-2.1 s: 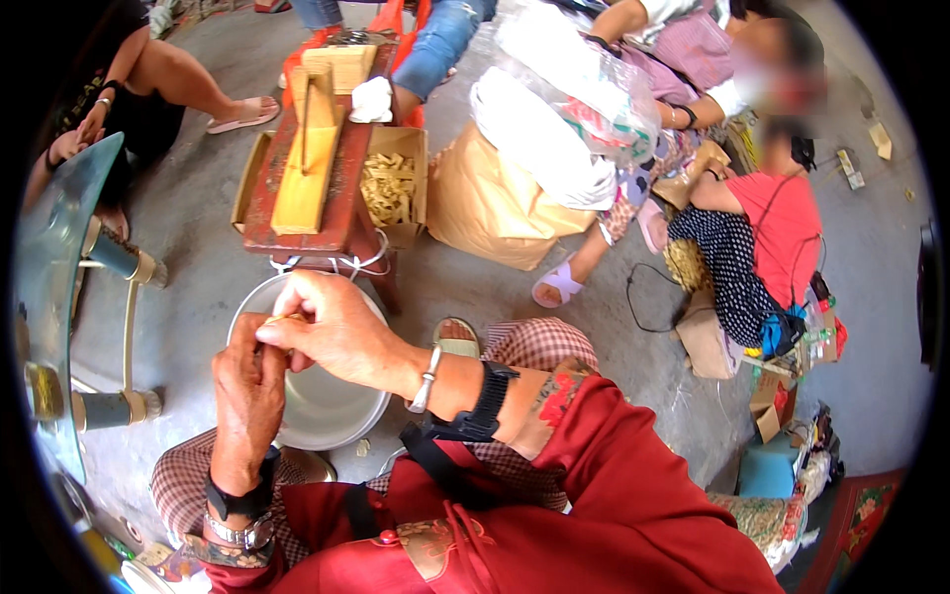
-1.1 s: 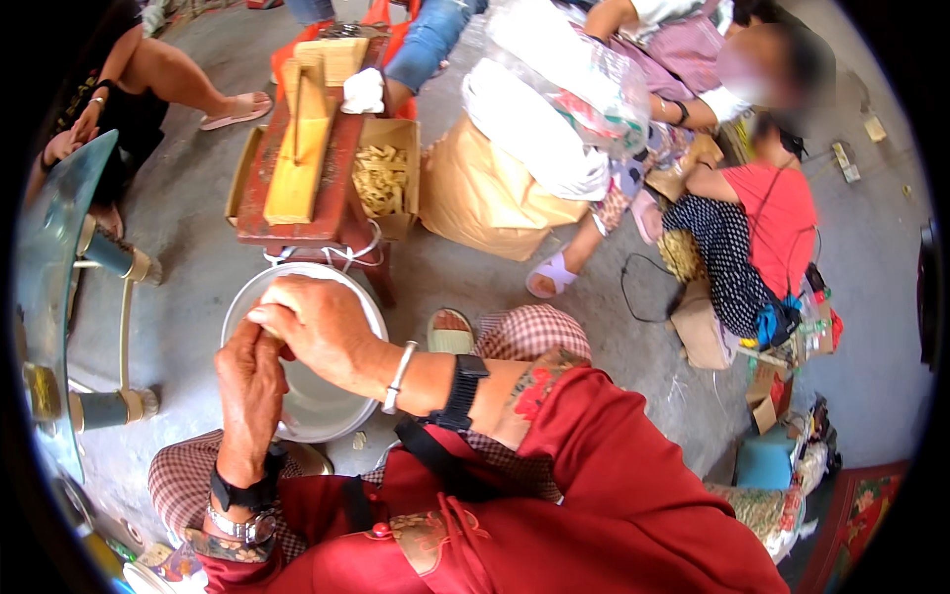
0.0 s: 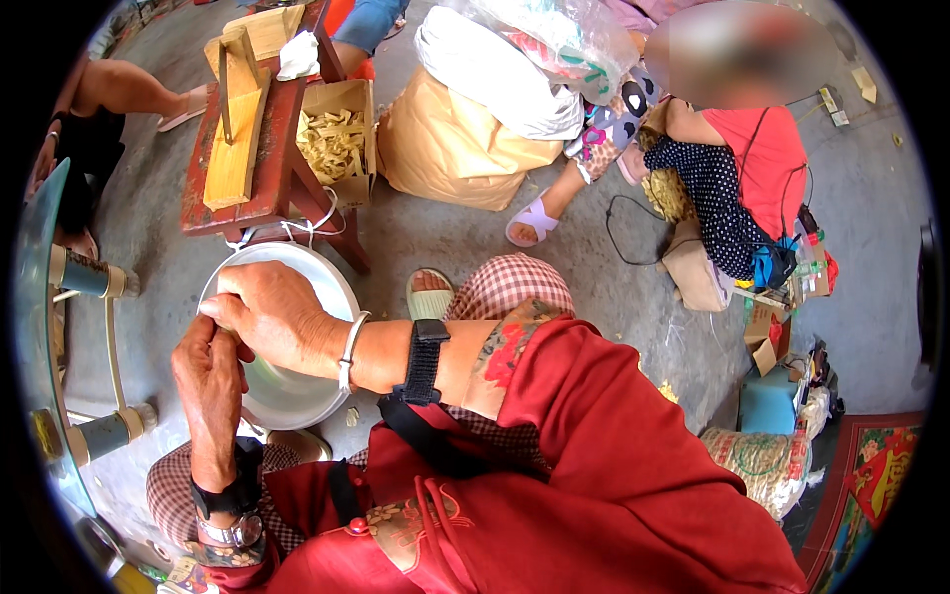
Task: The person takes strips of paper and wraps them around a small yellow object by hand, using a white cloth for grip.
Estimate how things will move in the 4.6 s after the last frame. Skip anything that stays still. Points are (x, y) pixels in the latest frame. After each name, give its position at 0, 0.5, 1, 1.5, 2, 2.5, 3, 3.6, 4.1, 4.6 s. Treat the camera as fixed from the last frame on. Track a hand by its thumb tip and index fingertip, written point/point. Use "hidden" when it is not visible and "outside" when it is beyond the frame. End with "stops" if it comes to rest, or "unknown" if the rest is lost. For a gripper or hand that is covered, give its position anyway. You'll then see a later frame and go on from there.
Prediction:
pale yellow folded strip: hidden hidden hidden hidden hidden hidden hidden (230, 308) (223, 292) (215, 273)
left hand: (221, 323)/(240, 327) (232, 332)/(250, 334) (231, 330)/(249, 334) (235, 332)/(251, 330) (234, 334)/(249, 333) (227, 328)/(242, 326) (232, 325)/(243, 312) (232, 325)/(242, 317) (233, 329)/(242, 311) (208, 300)/(211, 274)
right hand: (214, 304)/(239, 312) (223, 303)/(249, 317) (221, 306)/(249, 317) (223, 307)/(249, 319) (221, 309)/(247, 323) (220, 306)/(241, 313) (222, 314)/(244, 315) (229, 319)/(241, 318) (225, 309)/(246, 317) (331, 32)/(340, 48)

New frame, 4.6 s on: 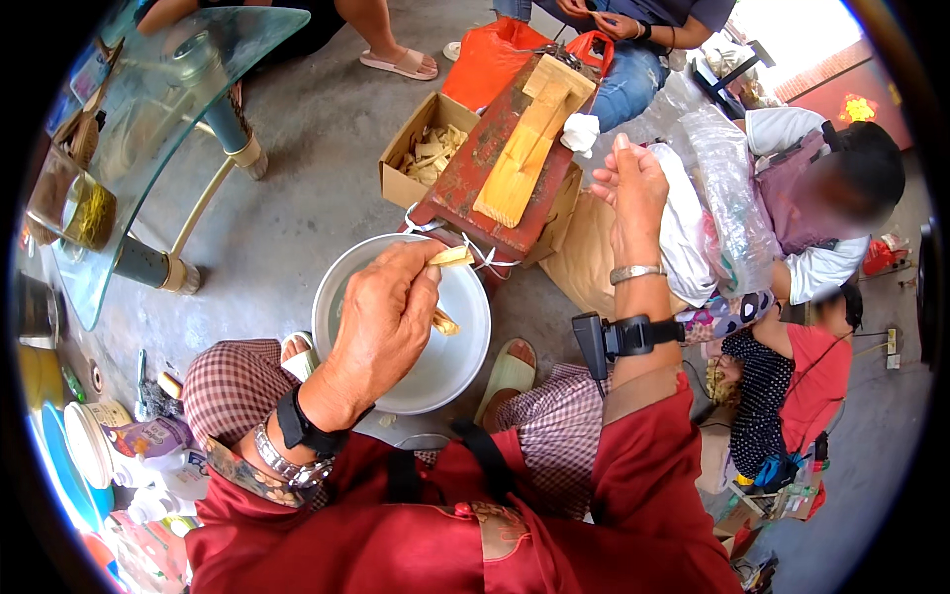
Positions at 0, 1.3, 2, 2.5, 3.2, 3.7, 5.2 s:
pale yellow folded strip: (450, 258) (479, 227) (476, 220) (455, 215) (402, 242) (416, 238) (484, 273)
crumpled white cloth: (580, 132) (573, 130) (531, 94) stops
long white paper strip: hidden hidden hidden (419, 347) (420, 357) (410, 351) (385, 393)
left hand: (430, 274)/(439, 254) (459, 239)/(471, 220) (452, 235)/(466, 210) (443, 223)/(458, 222) (397, 212)/(423, 225) (405, 215)/(430, 221) (450, 338)/(484, 329)
right hand: (617, 138)/(609, 150) (575, 120)/(581, 110) (592, 113)/(592, 100) (651, 117)/(651, 109) (416, 305)/(400, 276) (436, 285)/(438, 278) (520, 249)/(497, 254)

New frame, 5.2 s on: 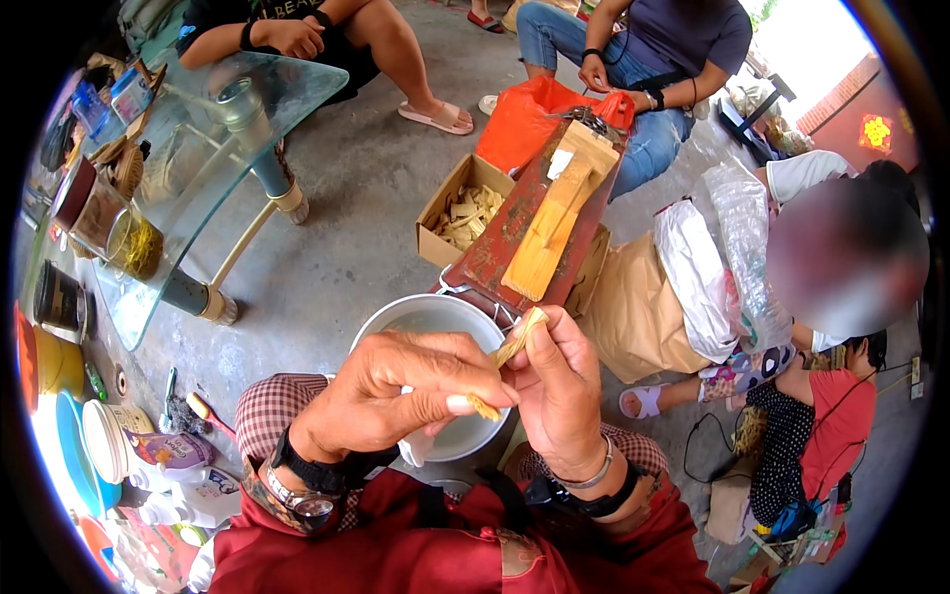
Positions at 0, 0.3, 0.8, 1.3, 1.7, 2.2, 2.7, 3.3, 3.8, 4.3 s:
pale yellow folded strip: (508, 347) (514, 353) (495, 361) (470, 351) (477, 354) (472, 345) (483, 348) (470, 354) (492, 350) (494, 354)
left hand: (474, 405)/(505, 396) (476, 415)/(504, 406) (475, 356)/(498, 348) (469, 337)/(487, 342) (475, 346)/(496, 338) (487, 360)/(498, 331) (482, 361)/(494, 348) (477, 369)/(481, 342) (484, 373)/(486, 365) (476, 380)/(479, 372)
right hand: (541, 324)/(522, 327) (549, 328)/(531, 332) (498, 370)/(513, 353) (481, 370)/(475, 356) (484, 361)/(483, 353) (493, 355)/(490, 342) (487, 351)/(495, 332) (485, 353)/(498, 348) (497, 355)/(510, 354) (503, 354)/(517, 352)

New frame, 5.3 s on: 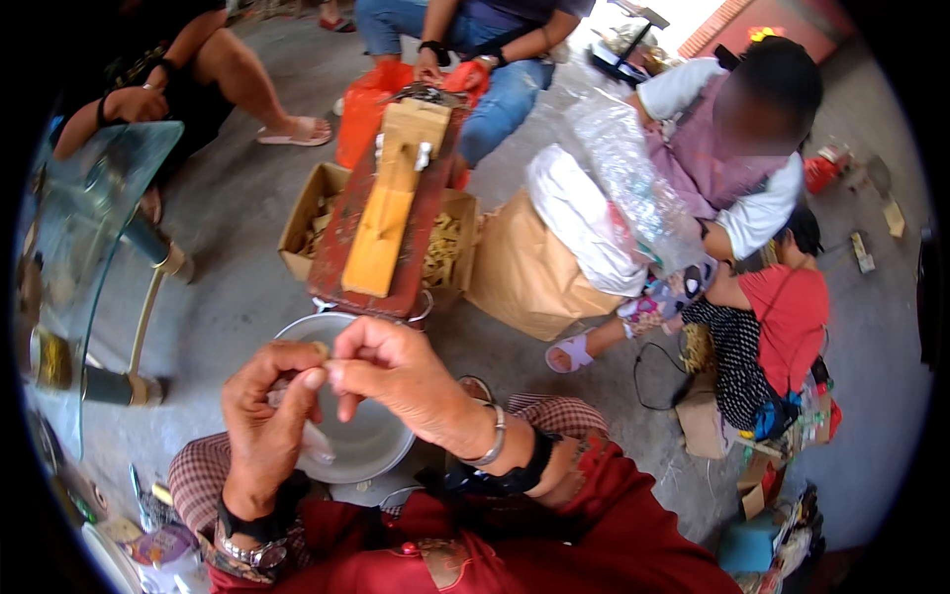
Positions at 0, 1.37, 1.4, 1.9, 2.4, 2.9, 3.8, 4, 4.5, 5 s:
pale yellow folded strip: (321, 353) (317, 363) (316, 364) (318, 361) (336, 349) (333, 345) (334, 354) (339, 354) (333, 349) (344, 360)
long white paper strip: (312, 441) (318, 460) (317, 460) (309, 462) (324, 450) (325, 448) (319, 447) (324, 444) (329, 438) (324, 435)
left hand: (317, 374)/(316, 367) (300, 364)/(297, 364) (299, 364)/(296, 363) (307, 364)/(304, 355) (320, 347)/(324, 342) (313, 340)/(326, 334) (317, 339)/(334, 333) (321, 339)/(339, 333) (317, 337)/(335, 330) (326, 350)/(342, 347)
right hand: (333, 370)/(336, 362) (318, 378)/(320, 357) (318, 377)/(320, 356) (324, 369)/(325, 346) (343, 352)/(336, 339) (350, 342)/(338, 335) (345, 356)/(337, 354) (349, 356)/(344, 354) (352, 350)/(338, 354) (357, 350)/(340, 355)

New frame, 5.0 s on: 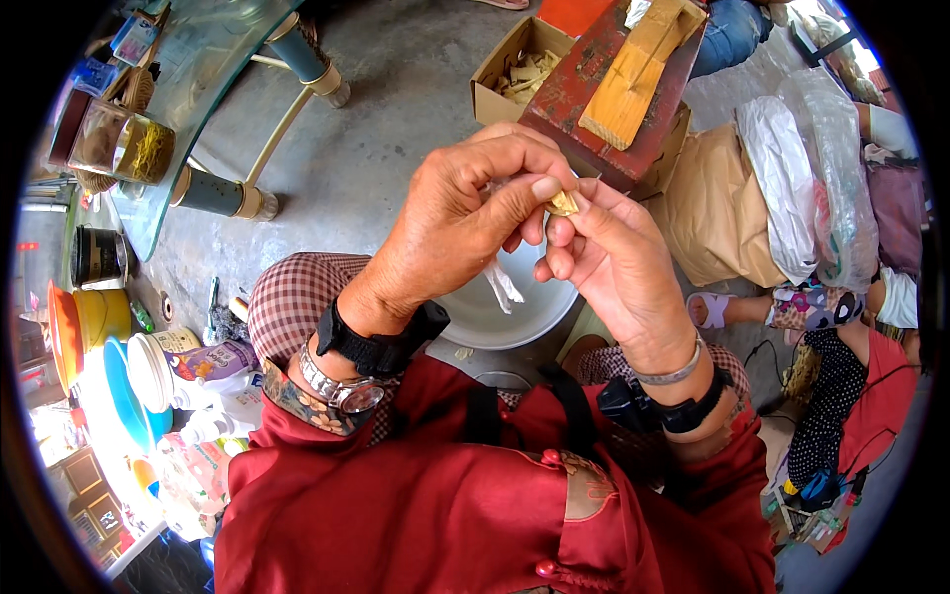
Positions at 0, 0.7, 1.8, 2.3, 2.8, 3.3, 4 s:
pale yellow folded strip: (563, 202) (563, 223) (556, 208) (546, 221) (538, 212) stops
long white paper strip: (502, 284) (485, 289) (486, 300) (473, 310) (478, 318) (475, 318) (468, 321)
left hand: (551, 180)/(568, 184) (557, 212)/(563, 209) (549, 207)/(549, 200) (539, 204)/(539, 211) (543, 211)/(533, 209) (526, 216)/(533, 205) (533, 219)/(535, 216)
right hand: (582, 196)/(554, 196) (582, 206)/(564, 211) (563, 219)/(555, 211) (546, 227)/(550, 219) (545, 215)/(550, 212) (545, 210)/(546, 212) (547, 220)/(545, 220)

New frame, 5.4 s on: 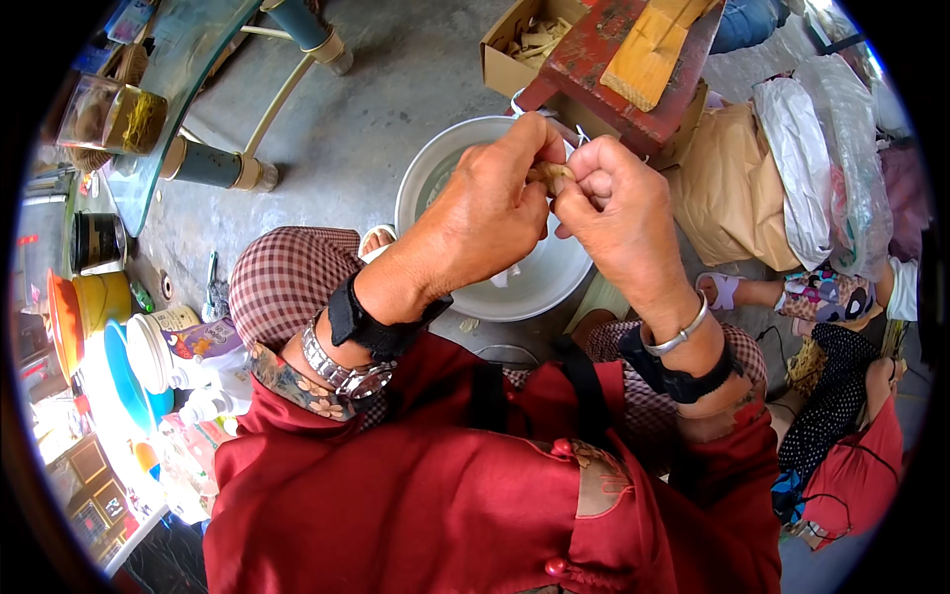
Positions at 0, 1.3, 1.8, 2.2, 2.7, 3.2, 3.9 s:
pale yellow folded strip: (552, 175) (548, 172) (548, 179) (539, 185) (540, 170) (551, 143) (554, 163)
long white paper strip: (505, 276) (498, 275) (491, 281) (479, 280) (490, 277) (514, 258) (529, 270)
left hand: (543, 175)/(551, 166) (540, 162)/(539, 162) (540, 154)/(546, 165) (537, 141)/(545, 172) (533, 126)/(548, 172) (556, 151)/(559, 139) (535, 123)/(562, 163)
right hand: (557, 182)/(572, 179) (558, 192)/(564, 173) (559, 200)/(557, 185) (547, 210)/(549, 193) (539, 192)/(543, 189) (562, 163)/(557, 168) (588, 154)/(556, 176)

